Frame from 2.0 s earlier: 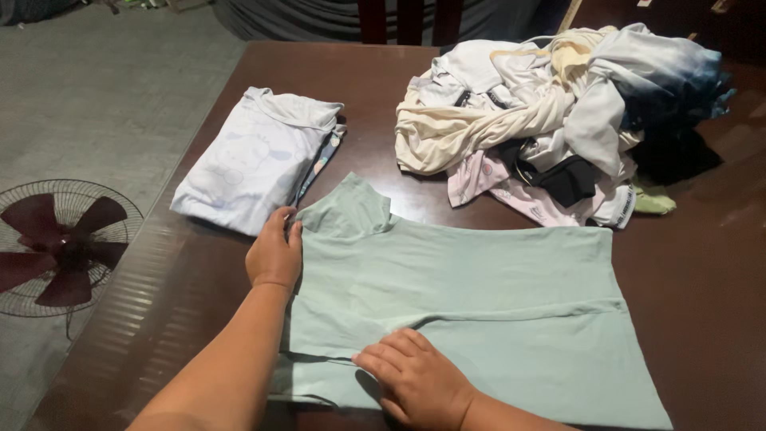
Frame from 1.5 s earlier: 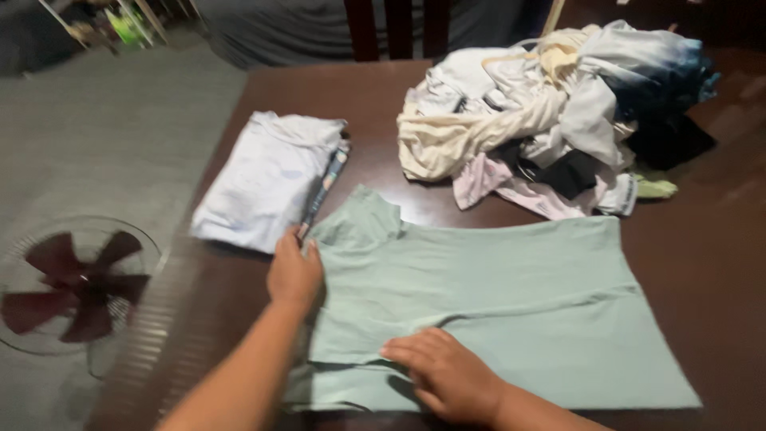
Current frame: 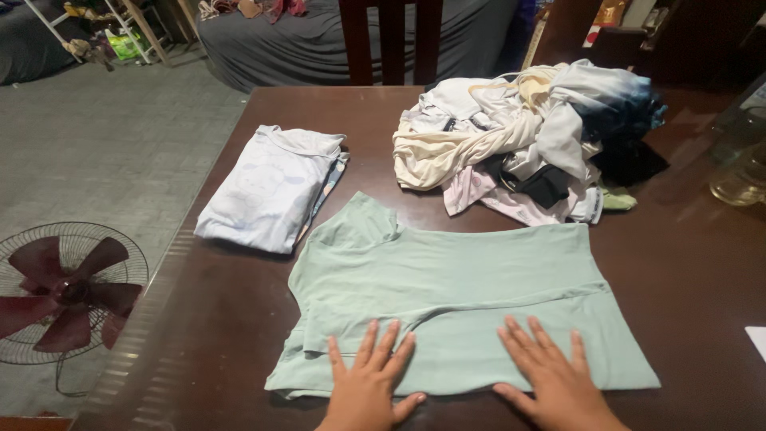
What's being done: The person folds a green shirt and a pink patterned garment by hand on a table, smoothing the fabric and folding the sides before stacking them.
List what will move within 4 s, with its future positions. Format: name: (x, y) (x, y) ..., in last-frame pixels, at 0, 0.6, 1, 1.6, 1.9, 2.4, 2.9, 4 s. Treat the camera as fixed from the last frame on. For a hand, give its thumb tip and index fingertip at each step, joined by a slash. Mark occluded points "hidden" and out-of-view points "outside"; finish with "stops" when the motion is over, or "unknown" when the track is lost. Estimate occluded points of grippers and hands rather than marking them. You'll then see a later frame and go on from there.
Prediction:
left hand: (427, 398)/(413, 333) (397, 402)/(381, 334) (334, 377)/(354, 337) (315, 373)/(337, 342) (378, 348)/(372, 303) (357, 339)/(336, 297) (377, 299)/(369, 272) (353, 225)/(338, 219)
right hand: (493, 391)/(497, 325) (551, 355)/(568, 313) (624, 350)/(656, 343) (627, 363)/(653, 350) (505, 339)/(514, 294) (575, 338)/(601, 303) (482, 313)/(480, 280) (566, 247)/(574, 238)

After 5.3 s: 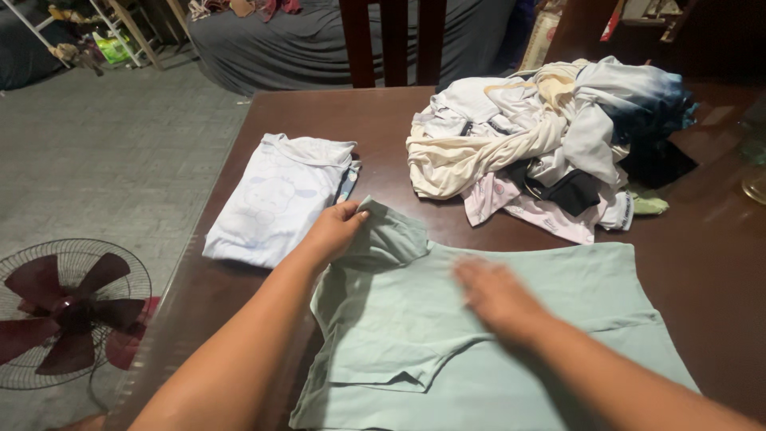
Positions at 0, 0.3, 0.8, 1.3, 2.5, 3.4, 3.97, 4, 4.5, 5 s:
light green shirt: (479, 338) (475, 336) (484, 351) (485, 365) (501, 358) stops
left hand: (368, 214)/(373, 215) (358, 230)/(367, 226) (328, 320)/(348, 313) (336, 400)/(348, 409) (374, 326)/(353, 289) (371, 328)/(357, 287) (374, 326)/(369, 286) (375, 326)/(372, 285) (450, 373)/(441, 324) (388, 313)/(391, 289)
right hand: (468, 298)/(457, 263) (559, 270)/(554, 238) (632, 334)/(627, 314) (663, 382)/(642, 363) (561, 342)/(574, 300) (562, 339)/(574, 296) (566, 341)/(583, 301) (566, 340)/(584, 302) (500, 369)/(507, 322) (643, 340)/(676, 336)

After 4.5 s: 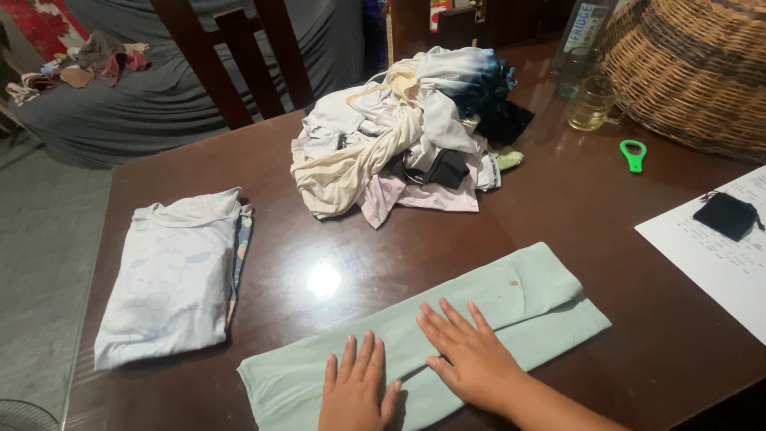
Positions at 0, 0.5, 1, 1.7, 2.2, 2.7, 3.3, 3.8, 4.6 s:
light green shirt: (429, 345) (432, 344) (457, 343) (460, 351) stops
left hand: (396, 381)/(374, 338) (318, 350)/(313, 324) (386, 315)/(379, 293) (366, 357)/(344, 319) (337, 366)/(307, 338) (334, 367)/(314, 354) (336, 364)/(317, 350) (336, 363)/(316, 347) (190, 430)/(139, 422)
right hand: (435, 358)/(427, 312) (540, 280)/(564, 267) (522, 302)/(531, 255) (459, 344)/(453, 303) (409, 385)/(395, 339) stops

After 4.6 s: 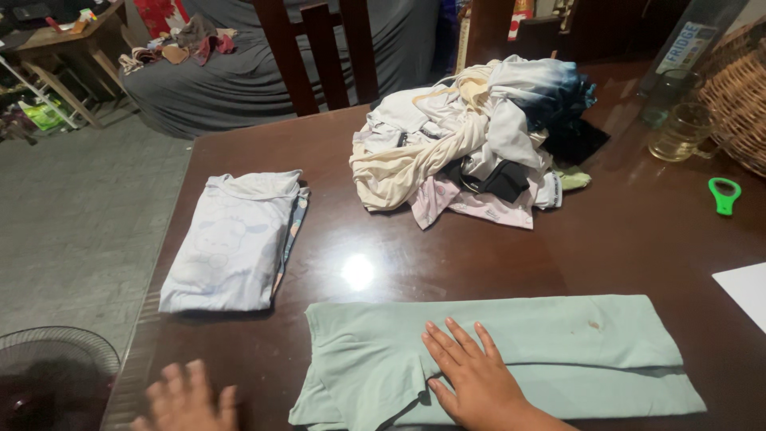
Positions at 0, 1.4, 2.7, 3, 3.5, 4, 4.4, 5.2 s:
light green shirt: (491, 362) (491, 362) (491, 362) (491, 362) (488, 363) (468, 347) stops
left hand: (228, 381)/(189, 363) (259, 381)/(226, 364) (260, 382)/(227, 363) (390, 366)/(387, 332) (405, 323)/(404, 308) (382, 304)/(382, 288) (428, 347)/(421, 308) (354, 343)/(335, 310)
right hand: (433, 383)/(426, 334) (434, 386)/(427, 337) (434, 387)/(428, 337) (430, 397)/(418, 351) (508, 325)/(502, 286) (471, 305)/(471, 277) (459, 344)/(454, 301) (515, 341)/(515, 296)

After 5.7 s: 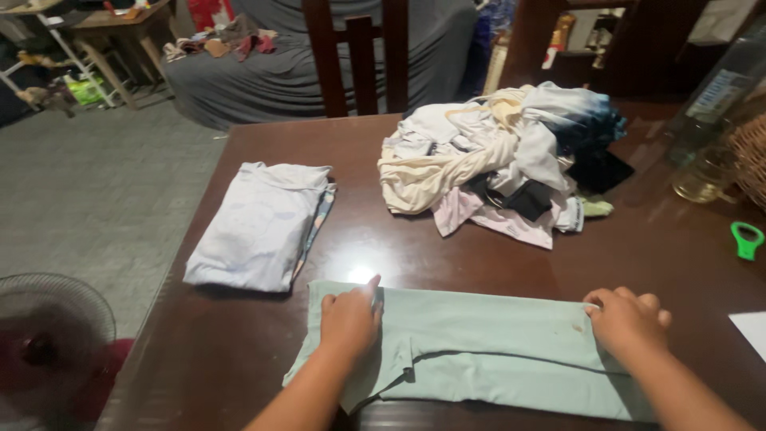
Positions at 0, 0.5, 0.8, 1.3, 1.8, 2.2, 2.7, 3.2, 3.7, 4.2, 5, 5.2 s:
light green shirt: (473, 351) (468, 347) (467, 345) (478, 348) (475, 346) (473, 345) (470, 344) (473, 343) (465, 343) (471, 344) (450, 343) (413, 344)
left hand: (378, 305)/(375, 282) (383, 310)/(372, 291) (384, 341)/(379, 308) (385, 369)/(386, 357) (340, 359)/(350, 344) (323, 370)/(337, 348) (336, 333)/(335, 331) (344, 309)/(340, 314) (339, 309)/(331, 306) (421, 322)/(416, 296) (484, 364)/(476, 327) (459, 304)/(481, 316)
right hand: (587, 310)/(589, 306) (498, 312)/(495, 280) (485, 344)/(483, 304) (406, 381)/(394, 367) (398, 367)/(385, 341) (420, 355)/(396, 356) (406, 360)/(412, 343) (410, 324)/(407, 308) (431, 352)/(436, 340) (495, 329)/(497, 291) (568, 328)/(589, 302) (480, 357)/(476, 332)

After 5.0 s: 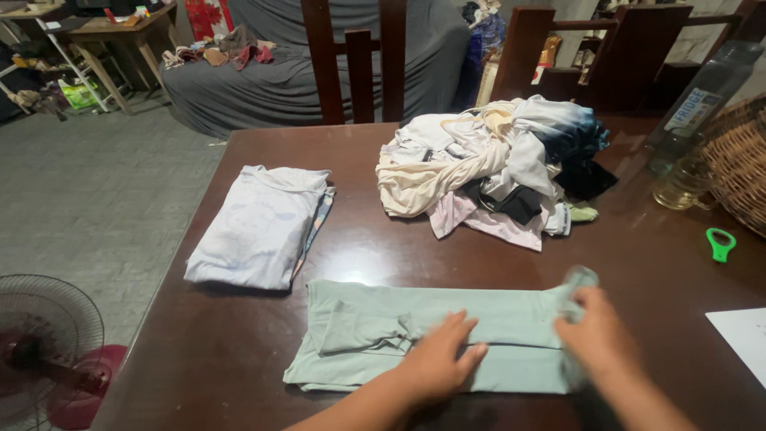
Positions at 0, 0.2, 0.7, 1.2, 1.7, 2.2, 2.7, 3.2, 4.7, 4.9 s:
light green shirt: (449, 339) (414, 338) (432, 336) (440, 328) (463, 326) (458, 324) (456, 323) (445, 333) (438, 333) (438, 333)
left hand: (483, 355)/(474, 322) (459, 299)/(479, 311) (494, 296)/(481, 284) (484, 283)/(484, 271) (466, 290)/(467, 271) (430, 285)/(436, 263) (431, 287)/(435, 263) (384, 322)/(388, 303) (441, 336)/(438, 305) (420, 333)/(415, 303)
right hand: (561, 324)/(581, 300) (479, 348)/(476, 325) (445, 352)/(434, 337) (497, 299)/(485, 291) (482, 290)/(467, 283) (475, 300)/(463, 296) (465, 304)/(455, 301) (448, 339)/(448, 333) (438, 326)/(435, 294) (447, 331)/(448, 293)

